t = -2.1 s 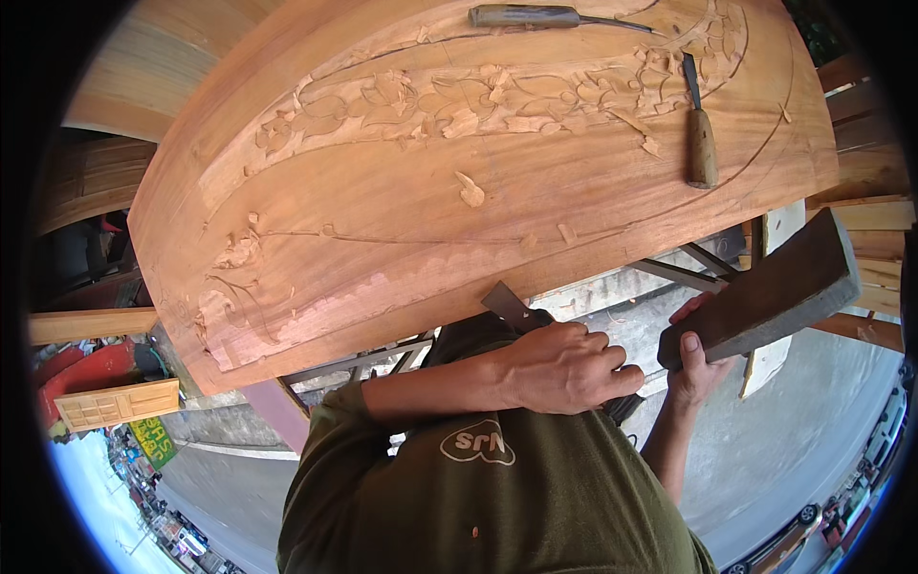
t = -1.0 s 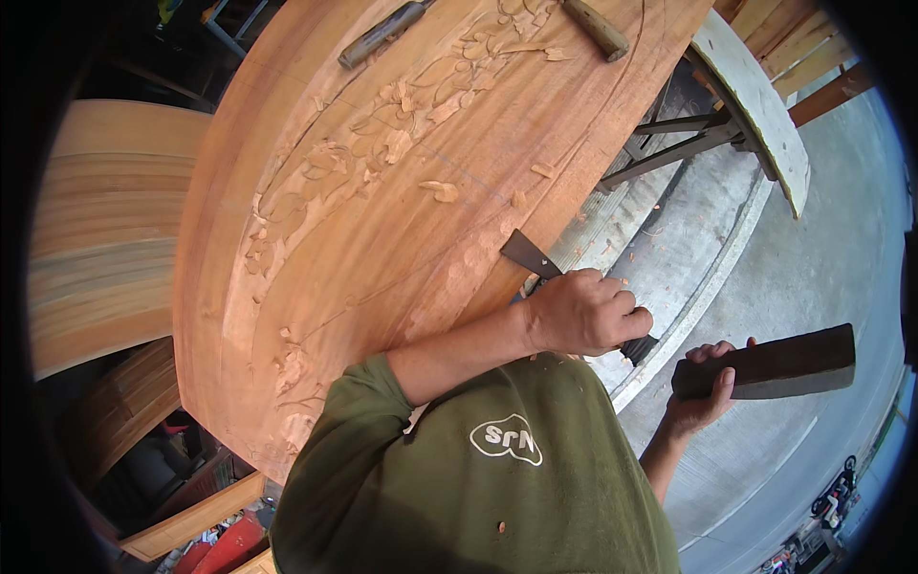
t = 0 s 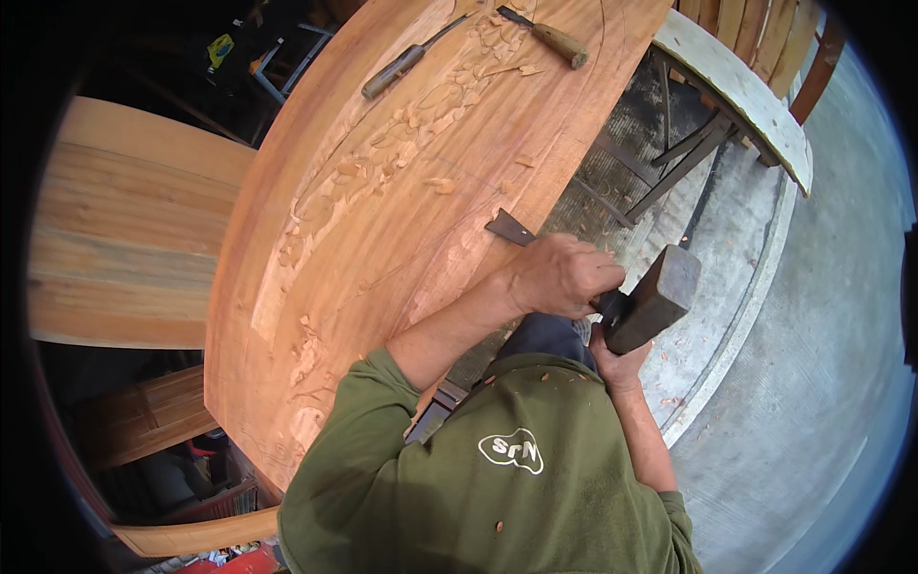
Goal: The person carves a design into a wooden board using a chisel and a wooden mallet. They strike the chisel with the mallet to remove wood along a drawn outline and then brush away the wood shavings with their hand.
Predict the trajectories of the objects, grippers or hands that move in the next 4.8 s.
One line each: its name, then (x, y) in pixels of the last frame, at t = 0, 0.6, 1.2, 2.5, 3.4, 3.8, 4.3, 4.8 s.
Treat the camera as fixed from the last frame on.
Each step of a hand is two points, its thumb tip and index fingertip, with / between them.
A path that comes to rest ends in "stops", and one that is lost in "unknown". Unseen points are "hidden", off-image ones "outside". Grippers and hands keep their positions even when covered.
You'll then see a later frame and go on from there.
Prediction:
dark wooden block mallet: (653, 300) (703, 354) (661, 316) (756, 345) (658, 277) (673, 301) (694, 311) (679, 309)
wide flat chisel with black-wrapped handle: (559, 267) (548, 265) (542, 259) (577, 241) (569, 237) (563, 238) (571, 267) (568, 256)
left hand: (595, 297)/(599, 282) (582, 298)/(587, 283) (577, 293)/(580, 277) (622, 266)/(626, 252) (611, 273)/(614, 257) (599, 265)/(604, 249) (603, 296)/(610, 281) (606, 285)/(615, 270)
right hand: (622, 335)/(662, 310) (638, 340)/(661, 328) (590, 337)/(616, 320) (694, 332)/(721, 314) (604, 317)/(633, 297) (599, 327)/(633, 307) (631, 342)/(653, 325) (620, 336)/(638, 325)

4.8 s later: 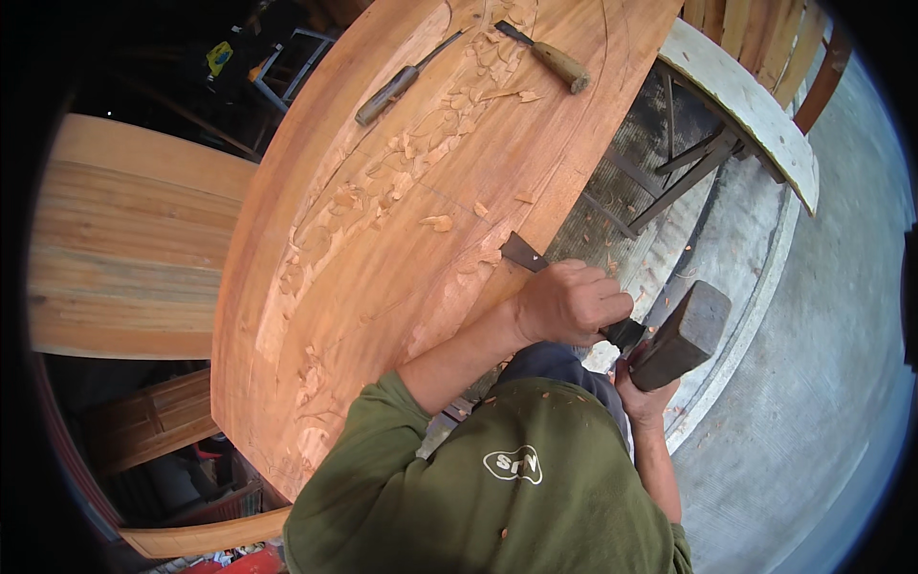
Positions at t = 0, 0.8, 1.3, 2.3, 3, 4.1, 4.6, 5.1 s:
dark wooden block mallet: (680, 337) (667, 345) (639, 353) (696, 365) (666, 339) (577, 357) (693, 441) (630, 333)
wide flat chisel with black-wrapped handle: (569, 290) (567, 288) (550, 285) (545, 305) (540, 303) (502, 308) (548, 308) (540, 300)
left hand: (606, 319)/(615, 307) (595, 317)/(606, 307) (585, 312)/(583, 305) (578, 333)/(585, 322) (570, 334)/(579, 321) (543, 348)/(534, 336) (579, 344)/(578, 332) (574, 331)/(578, 323)
right hand: (620, 361)/(638, 351) (604, 349)/(635, 331) (588, 357)/(607, 336) (615, 370)/(652, 347) (605, 366)/(634, 350) (566, 374)/(599, 358) (625, 401)/(674, 379) (593, 355)/(624, 343)

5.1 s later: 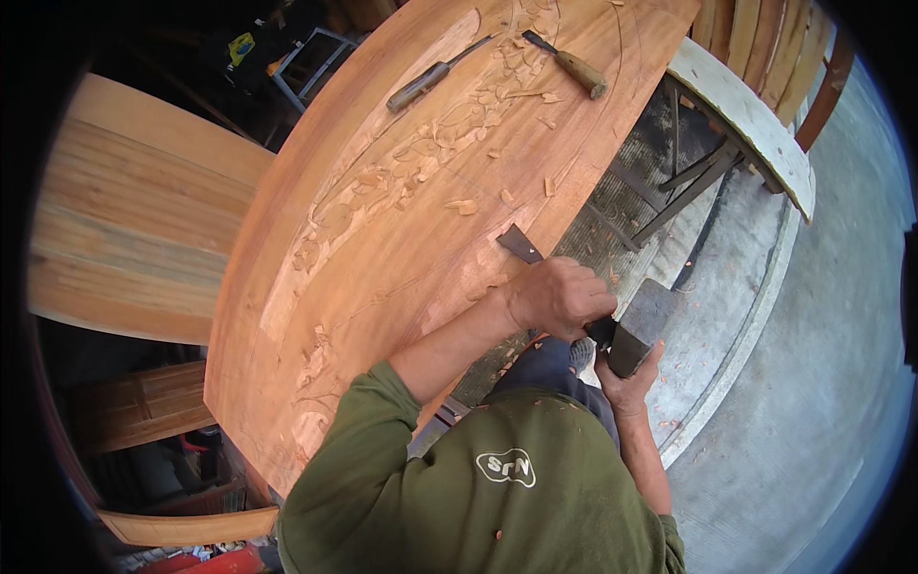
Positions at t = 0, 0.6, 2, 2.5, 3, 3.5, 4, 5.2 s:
dark wooden block mallet: (640, 327) (637, 326) (758, 400) (671, 299) (699, 337) (748, 374) (697, 287) (813, 360)
wide flat chisel with black-wrapped handle: (556, 286) (553, 278) (602, 252) (597, 249) (584, 258) (621, 240) (622, 224) (636, 203)
left hand: (588, 318)/(593, 308) (583, 315)/(585, 301) (642, 283)/(640, 266) (634, 282)/(635, 265) (620, 291)/(616, 278) (655, 265)/(656, 256) (660, 255)/(661, 238) (676, 229)/(678, 212)
right hand: (603, 349)/(634, 337) (595, 347)/(620, 328) (701, 366)/(730, 353) (616, 327)/(646, 317) (633, 353)/(643, 355) (690, 370)/(720, 353) (646, 316)/(683, 296) (765, 348)/(789, 330)

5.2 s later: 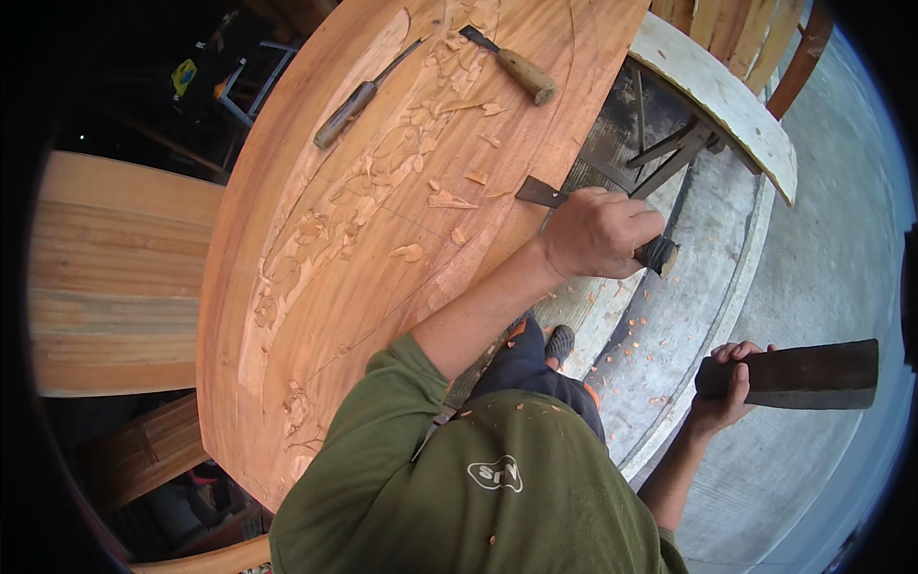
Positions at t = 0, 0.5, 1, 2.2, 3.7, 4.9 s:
dark wooden block mallet: (793, 376) (738, 317) (750, 370) (781, 409) (717, 398) (683, 303)
wide flat chisel with black-wrapped handle: (595, 224) (591, 220) (594, 229) (573, 270) (565, 286) (431, 248)
left hand: (642, 248)/(644, 232) (645, 238)/(637, 226) (641, 249)/(637, 233) (606, 297)/(615, 285) (609, 310)/(609, 299) (499, 276)/(512, 207)
right hand: (742, 367)/(769, 341) (664, 317)/(700, 299) (670, 349)/(715, 322) (704, 383)/(758, 351) (636, 371)/(679, 349) (631, 350)/(659, 323)

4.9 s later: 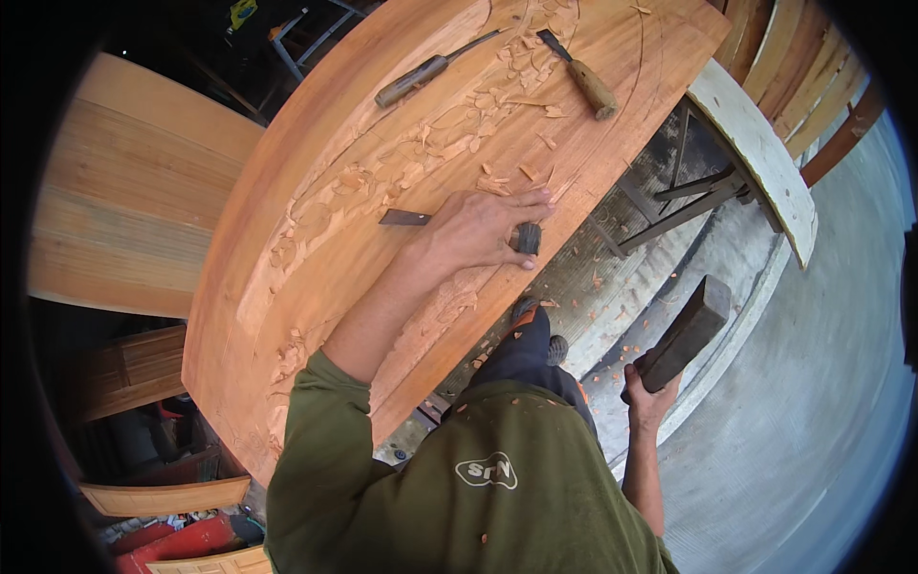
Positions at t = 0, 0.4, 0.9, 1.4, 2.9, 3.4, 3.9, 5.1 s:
dark wooden block mallet: (686, 334) (719, 263) (659, 77) outside (443, 67) (436, 12) (434, 45) (420, 43)
wide flat chisel with black-wrapped handle: (466, 228) (368, 207) (442, 140) (491, 127) (491, 149) (476, 157) (478, 159) (470, 165)
left hand: (524, 270)/(551, 207) (429, 201)/(404, 150) (436, 107)/(415, 113) (478, 86)/(467, 97) (479, 104)/(468, 116) (457, 111)/(449, 124) (465, 111)/(451, 119) (452, 115)/(442, 125)
right hand: (629, 368)/(660, 349) (655, 286)/(673, 264) (633, 157)/(642, 131) (597, 46)/(586, 12) (513, 69)/(446, 44) (490, 48)/(438, 6) (475, 72)/(431, 37) (466, 69)/(414, 34)

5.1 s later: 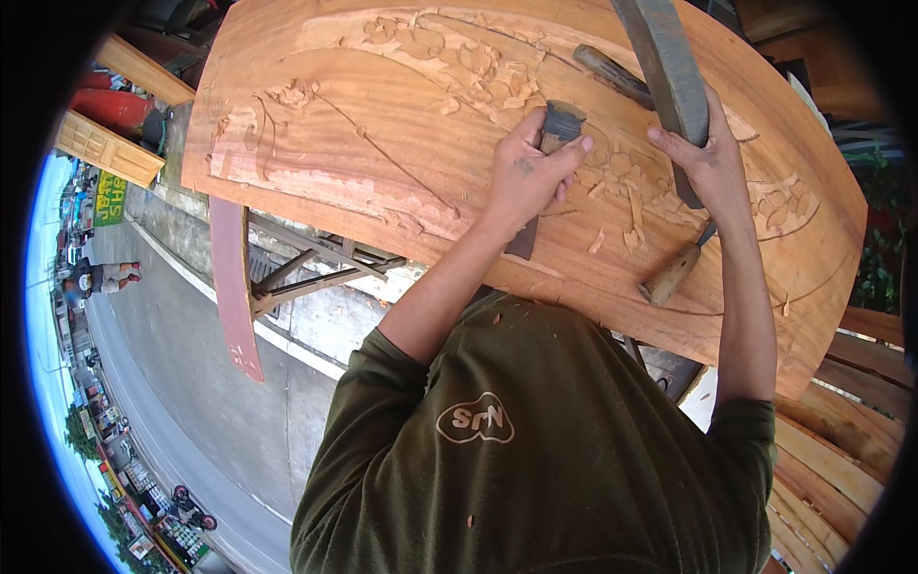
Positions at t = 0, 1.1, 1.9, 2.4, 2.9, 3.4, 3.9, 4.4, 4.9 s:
dark wooden block mallet: (668, 79) (720, 65) (584, 98) (693, 55) (685, 41) (564, 94) (601, 58) (653, 35) (548, 91)
wide flat chisel with black-wrapped handle: (542, 178) (521, 172) (524, 180) (510, 177) (506, 165) (511, 170) (513, 170) (492, 162) (495, 169)
left hand: (589, 141)/(577, 132) (561, 133)/(551, 123) (569, 140)/(557, 132) (548, 130)/(539, 132) (542, 118)/(533, 113) (554, 123)/(544, 122) (556, 128)/(545, 123) (534, 114)/(523, 116) (539, 131)/(525, 126)
right hand: (653, 138)/(679, 68) (674, 88)/(715, 57) (628, 163)/(615, 85) (659, 93)/(694, 48) (647, 73)/(685, 34) (616, 153)/(597, 81) (615, 132)/(627, 53) (612, 93)/(650, 35) (597, 151)/(576, 75)

